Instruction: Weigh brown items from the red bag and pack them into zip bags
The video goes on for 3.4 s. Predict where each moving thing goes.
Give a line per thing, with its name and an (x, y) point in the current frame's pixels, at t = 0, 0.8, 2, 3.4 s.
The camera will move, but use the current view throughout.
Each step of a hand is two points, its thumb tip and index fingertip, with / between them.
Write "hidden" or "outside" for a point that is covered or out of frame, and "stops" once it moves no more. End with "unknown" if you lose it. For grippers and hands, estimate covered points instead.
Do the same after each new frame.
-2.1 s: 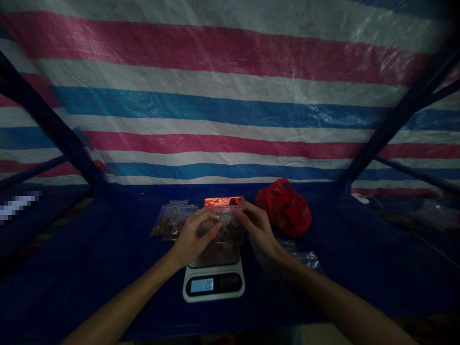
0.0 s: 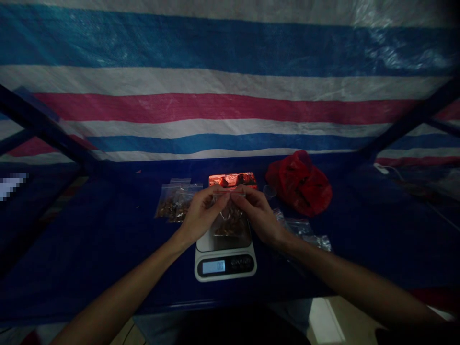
clear zip bag of brown items: (230, 217) (234, 222) (185, 202) (196, 201)
left hand: (232, 194)/(234, 196) (228, 201)/(226, 212) (181, 184)/(179, 188) (275, 200)/(282, 193)
right hand: (231, 195)/(230, 201) (234, 197)/(232, 209) (292, 172)/(284, 182) (276, 193)/(279, 219)

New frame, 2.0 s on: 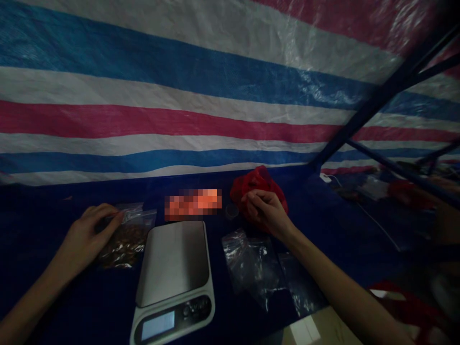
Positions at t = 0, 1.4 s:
clear zip bag of brown items: (126, 240) (122, 250)
left hand: (126, 214)/(124, 219) (227, 230)/(234, 222)
right hand: (248, 194)/(243, 202) (227, 223)/(232, 252)

